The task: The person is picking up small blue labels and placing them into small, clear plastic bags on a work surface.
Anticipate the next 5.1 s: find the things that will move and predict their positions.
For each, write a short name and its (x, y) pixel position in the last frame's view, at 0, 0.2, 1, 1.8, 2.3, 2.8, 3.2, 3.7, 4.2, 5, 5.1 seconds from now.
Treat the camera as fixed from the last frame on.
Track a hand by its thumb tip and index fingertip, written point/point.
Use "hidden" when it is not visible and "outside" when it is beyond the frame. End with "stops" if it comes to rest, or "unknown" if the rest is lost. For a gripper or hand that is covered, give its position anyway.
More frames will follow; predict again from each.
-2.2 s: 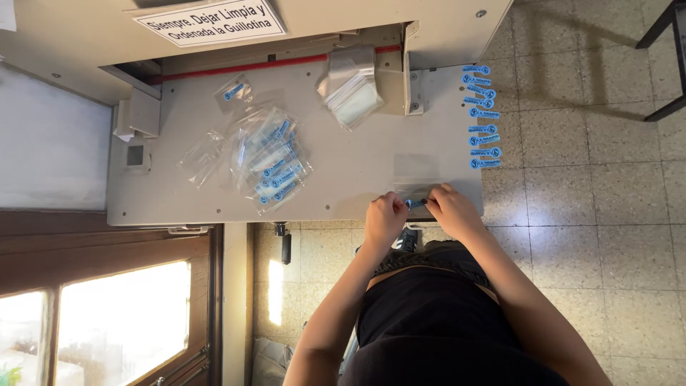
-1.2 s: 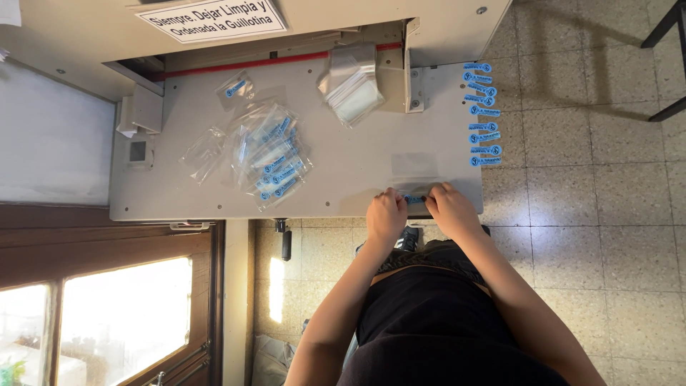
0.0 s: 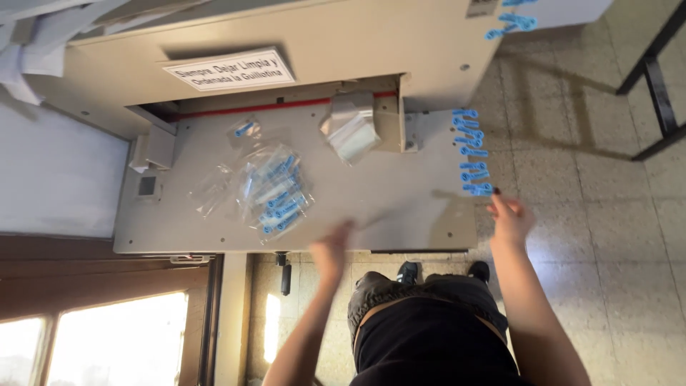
small clear plastic bag: (370, 214) (264, 186) hidden hidden hidden hidden hidden hidden hidden hidden hidden
blue label: (480, 192) (520, 177) (558, 245) (476, 221) (423, 231) (422, 228) (418, 226) (420, 224) (418, 228) stops
small clear plastic bag: hidden hidden (345, 139) (414, 209) (416, 219) (419, 214) (421, 211) (414, 209) stops
left hand: (347, 226)/(350, 222) (263, 207)/(261, 200) (345, 160)/(351, 158) (413, 245)/(412, 243) (407, 230)/(405, 231) (408, 222)/(407, 225) (407, 224)/(403, 227) (408, 224)/(407, 227) (406, 228)/(405, 230) stops
right hand: (491, 191)/(498, 203) (533, 184)/(531, 186) (562, 261)/(570, 261) (494, 231)/(487, 230) (439, 234)/(433, 237) (437, 222)/(433, 205) (429, 222)/(431, 218) (428, 224)/(431, 218) (432, 224)/(433, 228) (430, 226)/(435, 233) (430, 227)/(436, 233)

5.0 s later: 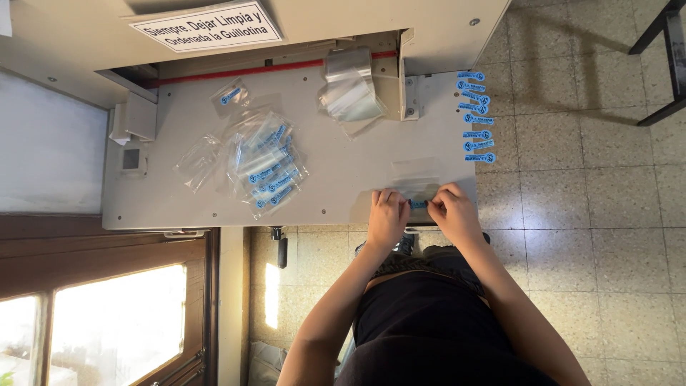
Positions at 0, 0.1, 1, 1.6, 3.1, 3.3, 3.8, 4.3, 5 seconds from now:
blue label: (418, 204) (418, 204) (418, 203) (418, 204) (295, 187) stops
small clear plastic bag: (416, 187) (416, 187) (416, 185) (420, 186) (282, 170) hidden hidden hidden hidden
blue label: (480, 158) (480, 158) (480, 158) (480, 158) (528, 221) (529, 227) (530, 213) (521, 205) (510, 231)
small clear plastic bag: hidden hidden hidden hidden (349, 97) (353, 104) (381, 146) (428, 166) (483, 190)
left hand: (406, 203)/(402, 208) (406, 204)/(402, 208) (406, 204)/(401, 209) (408, 205)/(399, 205) (369, 130)/(364, 107) (358, 135)/(364, 125) (382, 167)/(393, 150) (423, 184)/(427, 178) (519, 217)/(507, 209)
right hand: (430, 201)/(435, 207) (430, 202)/(436, 208) (432, 200)/(436, 208) (429, 199)/(445, 207) (537, 228)/(530, 225) (544, 239)/(526, 235) (514, 221)/(525, 219) (516, 219)/(520, 213) (504, 242)/(507, 232)

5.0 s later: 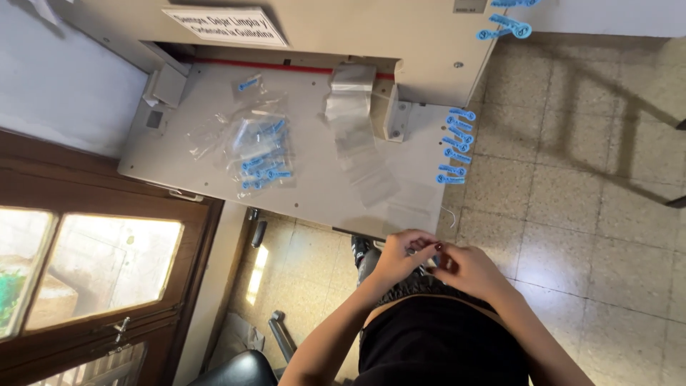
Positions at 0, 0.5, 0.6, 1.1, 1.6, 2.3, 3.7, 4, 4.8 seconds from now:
blue label: (433, 259) (423, 257) (415, 244) (402, 229) stops
left hand: (443, 249)/(439, 240) (410, 253)/(408, 240) (401, 241)/(391, 226) (390, 230)/(383, 219) (390, 230)/(384, 221) (390, 229)/(384, 220) (391, 227)/(371, 209) (387, 229)/(368, 210) (393, 227)/(379, 209)
right hand: (429, 269)/(437, 261) (419, 268)/(442, 258) (423, 255)/(431, 261) (418, 230)/(421, 248) (417, 229)/(424, 250) (416, 229)/(429, 248) (425, 232)/(438, 251) (424, 228)/(434, 250) (419, 231)/(423, 239)

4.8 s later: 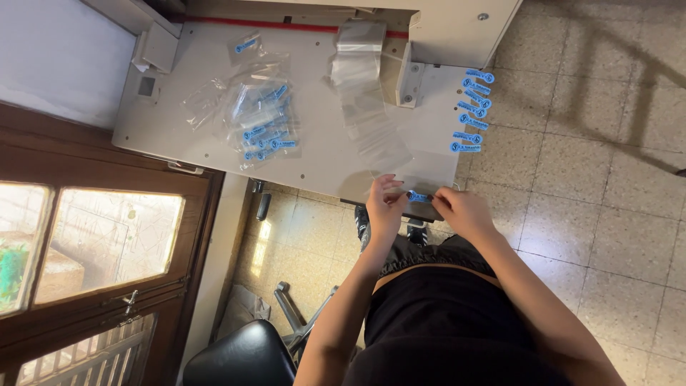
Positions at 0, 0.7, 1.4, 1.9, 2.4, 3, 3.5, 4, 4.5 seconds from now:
blue label: (419, 197) (420, 198) (422, 198) (425, 199) (321, 172) (276, 115) (287, 111) stops
small clear plastic bag: (428, 180) (427, 180) (428, 180) (427, 184) (339, 149) (264, 105) (274, 101) stops
blue label: (465, 148) (465, 148) (465, 148) (465, 148) (464, 138) (416, 117) (412, 170) (390, 179) (394, 183)
left hand: (407, 196)/(392, 177) (407, 197)/(395, 180) (410, 197)/(404, 176) (414, 208)/(419, 185) (316, 173)/(318, 172) (299, 141)/(298, 116) (378, 167)/(384, 147) (377, 178)/(373, 178) (378, 180)/(374, 179)
right hand: (434, 199)/(437, 208) (434, 201)/(439, 210) (435, 201)/(440, 204) (465, 174)/(470, 190) (476, 139)/(475, 147) (391, 153)/(420, 129) (421, 172)/(421, 177) (399, 180)/(401, 184) (403, 183)/(406, 187)

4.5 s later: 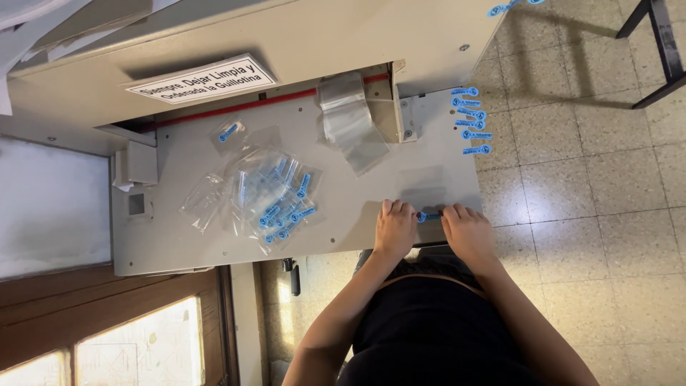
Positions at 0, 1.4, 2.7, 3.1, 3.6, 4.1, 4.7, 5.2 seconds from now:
blue label: (429, 217) (426, 217) (300, 186) stops
small clear plastic bag: (422, 195) (420, 195) (285, 181) stops
blue label: (477, 150) (477, 150) (381, 180) (435, 213) (461, 226) (458, 241) (435, 224) (433, 227)
small clear plastic bag: (368, 155) (368, 155) (375, 175) (421, 209) (434, 200) (441, 208) stops
left hand: (415, 220)/(411, 221) (407, 220)/(400, 217) (318, 219)/(319, 207) (402, 234)/(407, 205) (423, 244)/(436, 230) (455, 245)/(459, 238) (423, 229)/(421, 229) (423, 232)/(419, 233)
right hand: (443, 216)/(447, 219) (444, 212)/(452, 215) (386, 221)/(384, 191) (426, 253)/(438, 229) (478, 235)/(477, 226) (475, 231)/(470, 242) (448, 224)/(451, 227) (444, 225)/(449, 227)

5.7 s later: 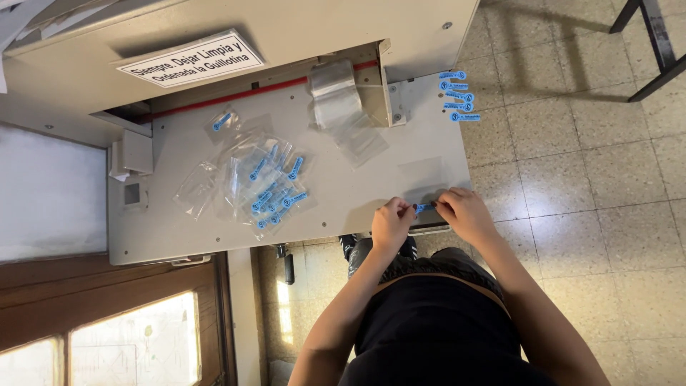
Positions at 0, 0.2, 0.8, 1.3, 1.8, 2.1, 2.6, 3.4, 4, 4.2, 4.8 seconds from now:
blue label: (423, 207) (424, 206) (426, 205) (428, 205) (428, 207) (428, 207) (429, 208) (440, 210) hidden hidden hidden
small clear plastic bag: (423, 183) (425, 183) (425, 184) (426, 185) (425, 186) (426, 186) (425, 187) (428, 191) (239, 171) hidden hidden
blue label: (465, 117) (465, 117) (465, 117) (465, 117) (465, 117) (465, 117) (465, 117) (465, 117) (427, 112) (358, 151) (435, 206)
small clear plastic bag: (366, 147) (366, 147) (366, 147) (366, 147) (366, 147) (366, 147) (366, 147) (366, 147) (366, 147) (365, 145) (422, 184)
left hand: (413, 211)/(411, 212) (412, 211)/(410, 213) (415, 209)/(411, 210) (415, 208)/(410, 212) (418, 208)/(411, 212) (418, 208)/(410, 212) (420, 211)/(408, 211) (427, 223)/(436, 211) (255, 201)/(259, 188) (283, 203)/(268, 177) (409, 208)/(411, 178)
right hand: (434, 202)/(441, 209) (434, 203)/(441, 209) (436, 201)/(443, 206) (441, 201)/(444, 207) (439, 203)/(444, 207) (439, 204)/(445, 210) (437, 206)/(446, 210) (485, 189)/(491, 188) (438, 126)/(441, 121) (364, 184)/(357, 153) (423, 240)/(432, 211)

